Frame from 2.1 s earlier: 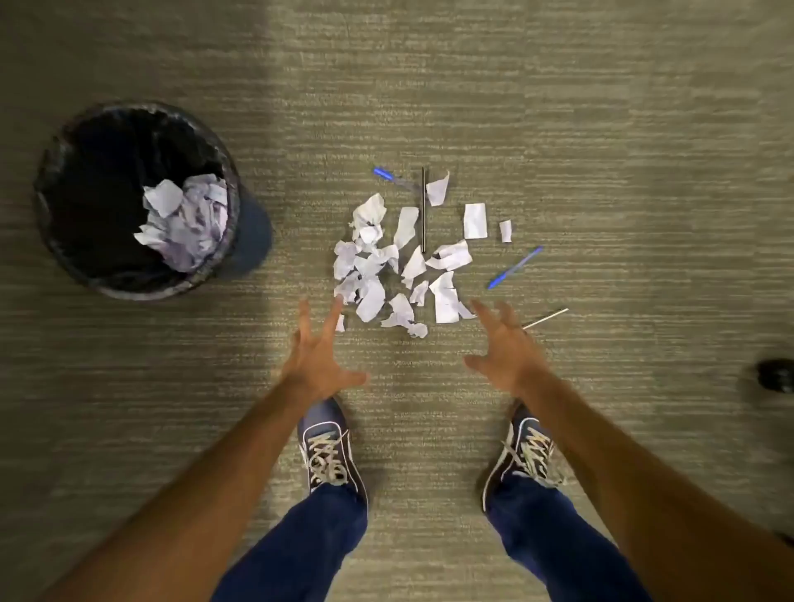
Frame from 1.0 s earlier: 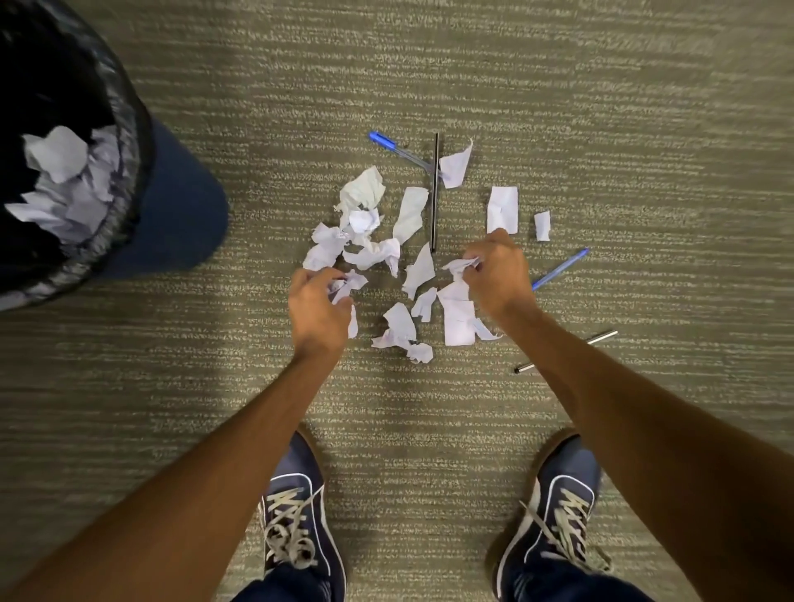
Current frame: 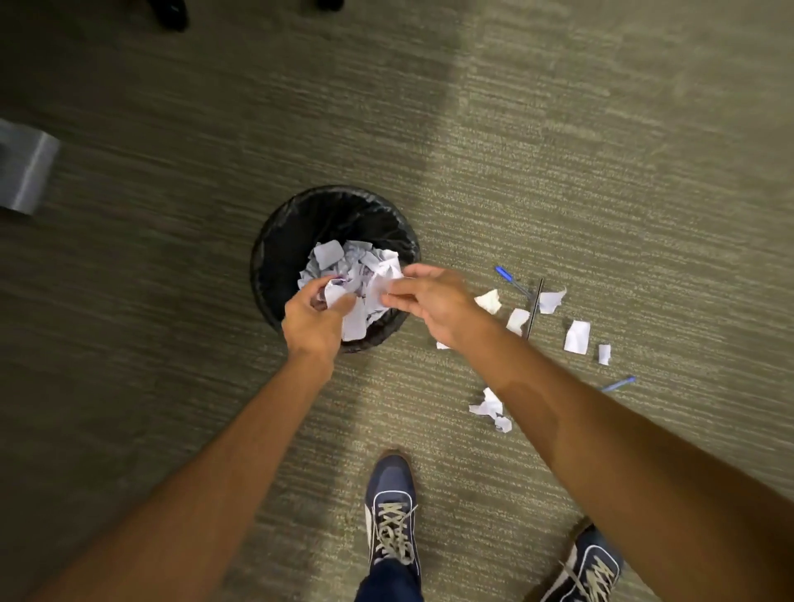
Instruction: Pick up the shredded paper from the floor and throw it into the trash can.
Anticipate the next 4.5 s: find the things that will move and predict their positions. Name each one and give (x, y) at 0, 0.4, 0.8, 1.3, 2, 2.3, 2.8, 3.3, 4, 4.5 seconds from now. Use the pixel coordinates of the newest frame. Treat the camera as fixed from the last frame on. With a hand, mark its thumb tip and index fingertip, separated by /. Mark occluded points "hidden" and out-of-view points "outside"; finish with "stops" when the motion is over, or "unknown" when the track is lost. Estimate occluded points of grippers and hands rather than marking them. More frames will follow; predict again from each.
handful of white paper scraps: (346, 308) (340, 289) (348, 284) (348, 284) hidden hidden hidden hidden hidden hidden
crumpled white paper scrap: (488, 403) (488, 403) (488, 403) (488, 403) (502, 411) (502, 413) (465, 372) (342, 282) hidden hidden
handful of flat white paper scraps: (542, 409) (542, 409) (542, 409) (542, 409) (526, 406) (539, 408) (535, 380) (390, 291) hidden hidden
left hand: (353, 296)/(342, 280) (310, 264)/(287, 266) (443, 333)/(446, 297) (515, 457)/(512, 389) (496, 413)/(502, 396) (491, 407)/(499, 394) (458, 373)/(460, 363) (347, 289)/(340, 284) (409, 305)/(412, 291) (480, 370)/(467, 313)
right hand: (387, 290)/(393, 278) (379, 282)/(375, 268) (485, 351)/(478, 334) (557, 455)/(572, 408) (526, 413)/(522, 395) (533, 411)/(534, 397) (516, 381)/(522, 359) (383, 300)/(383, 271) (461, 332)/(460, 309) (484, 366)/(500, 311)

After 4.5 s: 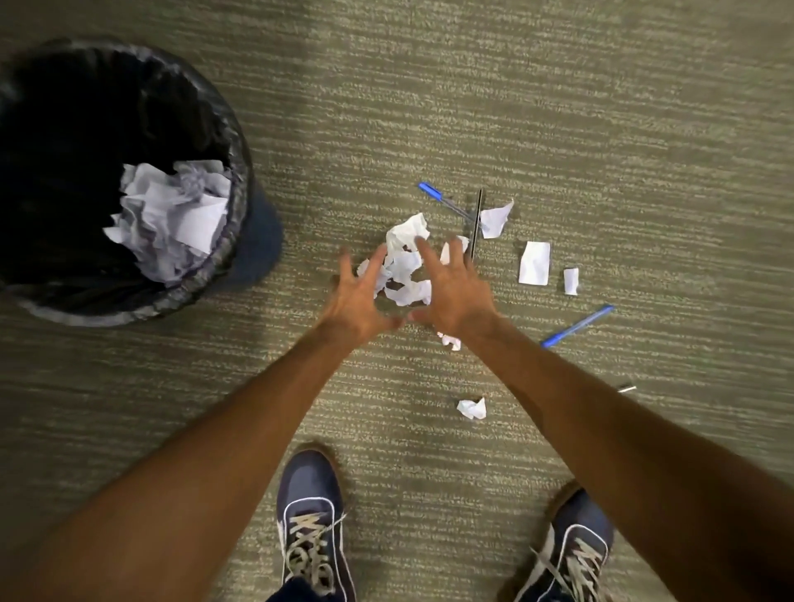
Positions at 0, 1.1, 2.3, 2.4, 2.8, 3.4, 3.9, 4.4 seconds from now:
crumpled white paper scrap: (370, 272) (338, 271) hidden hidden hidden hidden hidden hidden
bunch of crumpled white paper scraps: (407, 254) (416, 225) (189, 187) (189, 187) (189, 187) hidden hidden hidden
pointed white paper scrap: (450, 340) (450, 340) (450, 340) (450, 340) (450, 340) (450, 340) (454, 315) (445, 317)
small crumpled paper ball: (471, 408) (471, 408) (471, 408) (471, 408) (471, 408) (472, 398) (531, 322) (530, 269)
left hand: (404, 324)/(380, 247) (374, 280)/(341, 263) (17, 165)/(48, 164) (32, 152)/(61, 146) (334, 346)/(343, 310) (482, 342)/(436, 278) (438, 325)/(432, 301) (427, 322)/(428, 304)
right hand: (410, 318)/(423, 238) (392, 247)/(403, 223) (161, 143)/(139, 132) (181, 138)/(157, 125) (477, 337)/(474, 314) (477, 408)/(475, 374) (524, 319)/(529, 311) (530, 275)/(532, 261)

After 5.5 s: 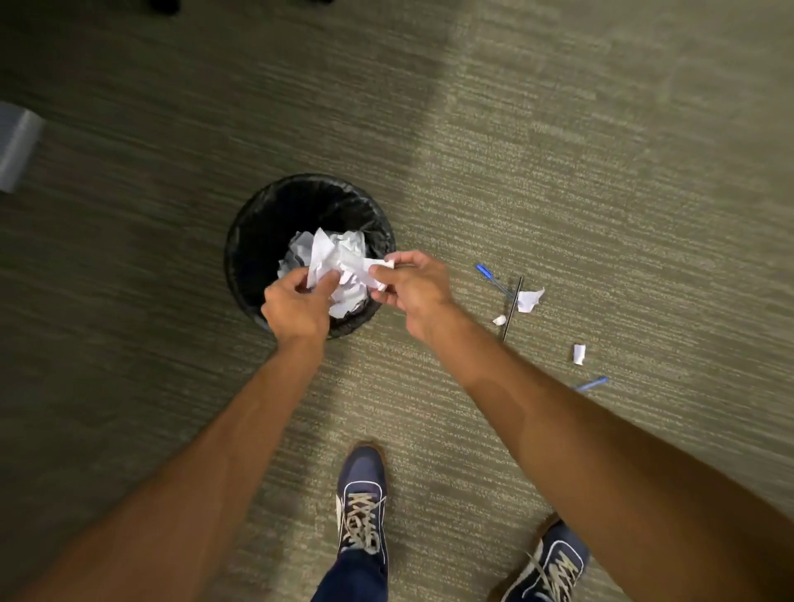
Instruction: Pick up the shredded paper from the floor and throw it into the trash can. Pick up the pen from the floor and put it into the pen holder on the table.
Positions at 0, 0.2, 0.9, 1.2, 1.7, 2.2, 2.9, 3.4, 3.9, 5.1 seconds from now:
pointed white paper scrap: (323, 257) (289, 250) hidden hidden hidden hidden hidden hidden hidden hidden
small crumpled paper ball: (376, 272) (352, 269) hidden hidden hidden hidden hidden hidden hidden hidden
rectangular white paper scrap: (366, 269) (341, 271) hidden hidden hidden hidden hidden hidden hidden hidden
small rectangular paper scrap: (579, 354) (579, 354) (579, 354) (579, 354) (579, 347) (543, 319) (546, 330) (398, 298) hidden hidden
tapered white paper scrap: (528, 300) (528, 300) (528, 300) (528, 300) (528, 300) (526, 302) (546, 312) (400, 281) (348, 281) hidden
tiny white paper scrap: (500, 320) (500, 320) (500, 320) (500, 320) (501, 321) (501, 321) (504, 315) (371, 284) hidden hidden
left hand: (334, 272)/(328, 282) (302, 260)/(306, 270) (443, 306)/(436, 288) (496, 355)/(484, 322) (500, 329)/(500, 309) (499, 320)/(499, 315) (502, 315)/(503, 307) (364, 286)/(361, 284) (287, 278)/(283, 272) (530, 414)/(536, 412)
right hand: (371, 273)/(381, 266) (357, 261)/(361, 259) (504, 334)/(500, 330) (583, 366)/(584, 360) (587, 357)/(582, 339) (552, 321)/(536, 294) (553, 325)/(554, 317) (404, 289)/(410, 279) (347, 273)/(346, 264) (583, 442)/(580, 456)

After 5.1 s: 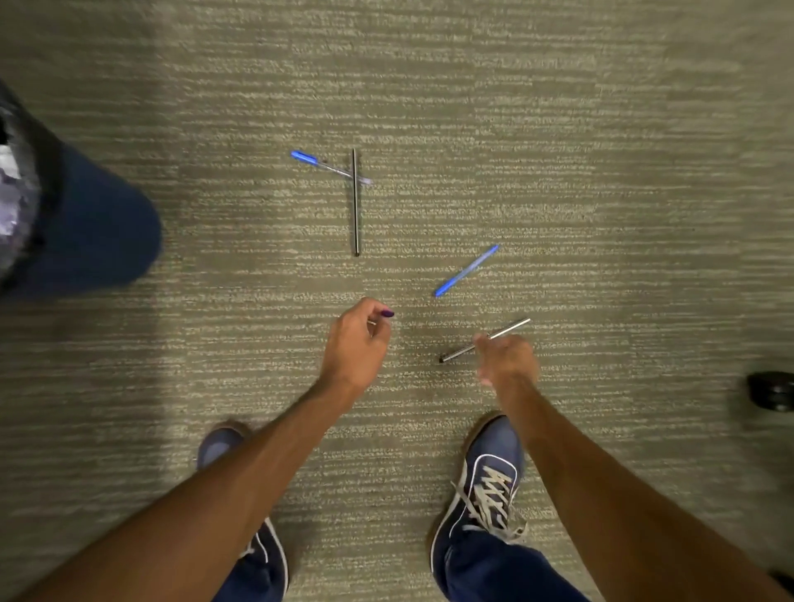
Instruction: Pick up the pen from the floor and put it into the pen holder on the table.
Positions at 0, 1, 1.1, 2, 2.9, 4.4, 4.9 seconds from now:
blue ballpoint pen: (466, 271) (466, 271) (466, 271) (466, 271) (302, 169) hidden hidden
black and silver pencil: (485, 340) (298, 251) (297, 252) (329, 262) (303, 252) hidden hidden
black and silver pencil: (356, 202) (356, 202) (355, 201) (329, 256) (299, 247) hidden hidden
left hand: (383, 320)/(391, 315) (296, 241)/(302, 244) (296, 243)/(299, 243) (329, 256)/(331, 252) (301, 246)/(297, 242) unknown
right hand: (475, 333)/(478, 350) (356, 235)/(364, 235) (347, 227)/(362, 226) (434, 259)/(410, 245) (335, 175)/(336, 165) unknown

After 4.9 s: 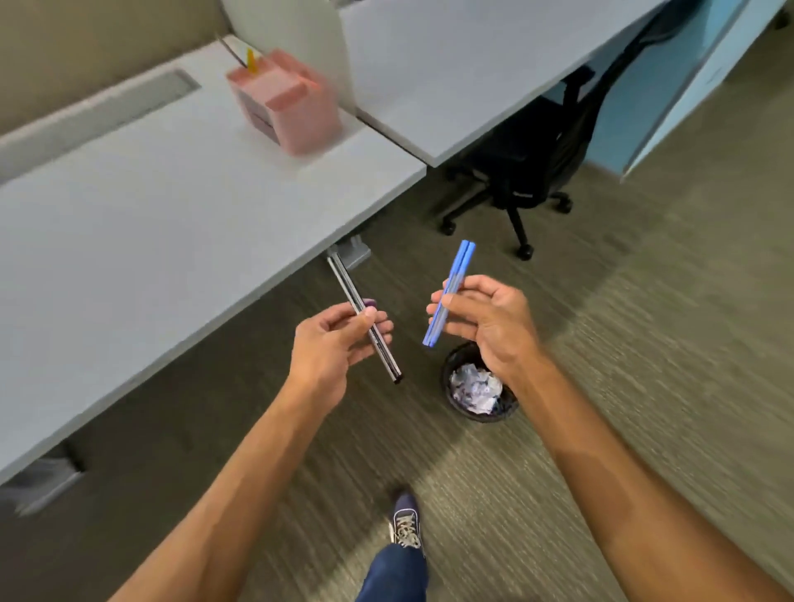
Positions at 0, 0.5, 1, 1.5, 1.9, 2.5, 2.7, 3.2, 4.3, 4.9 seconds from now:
blue ballpoint pen: (447, 293) (308, 205) (276, 81) (257, 10) outside (195, 21) (197, 31) (213, 46) outside outside
clear pen with blue cap: (454, 293) (342, 220) (305, 120) (283, 51) (252, 9) (210, 40) (210, 49) (222, 60) outside outside
black and silver pencil: (362, 318) (250, 255) (225, 159) (217, 102) (194, 76) (181, 74) (182, 77) (190, 72) (208, 0) (247, 9)
black and silver pencil: (367, 315) (252, 250) (226, 149) (216, 90) (192, 64) (179, 61) (179, 63) (187, 58) outside (248, 6)
left hand: (372, 314)/(376, 309) (251, 246)/(258, 240) (225, 147)/(234, 148) (218, 90)/(223, 94) (196, 66)/(200, 71) (184, 65)/(188, 70) (182, 68)/(188, 73) (190, 65)/(194, 67) (211, 10)/(210, 12) (209, 55)/(192, 65)
right hand: (442, 301)/(445, 289) (326, 233)/(354, 153) (294, 134)/(305, 72) (273, 61)/(279, 4) (245, 24)/outside (215, 52)/(212, 45) (217, 58)/(217, 56) (230, 70)/(228, 68) outside outside

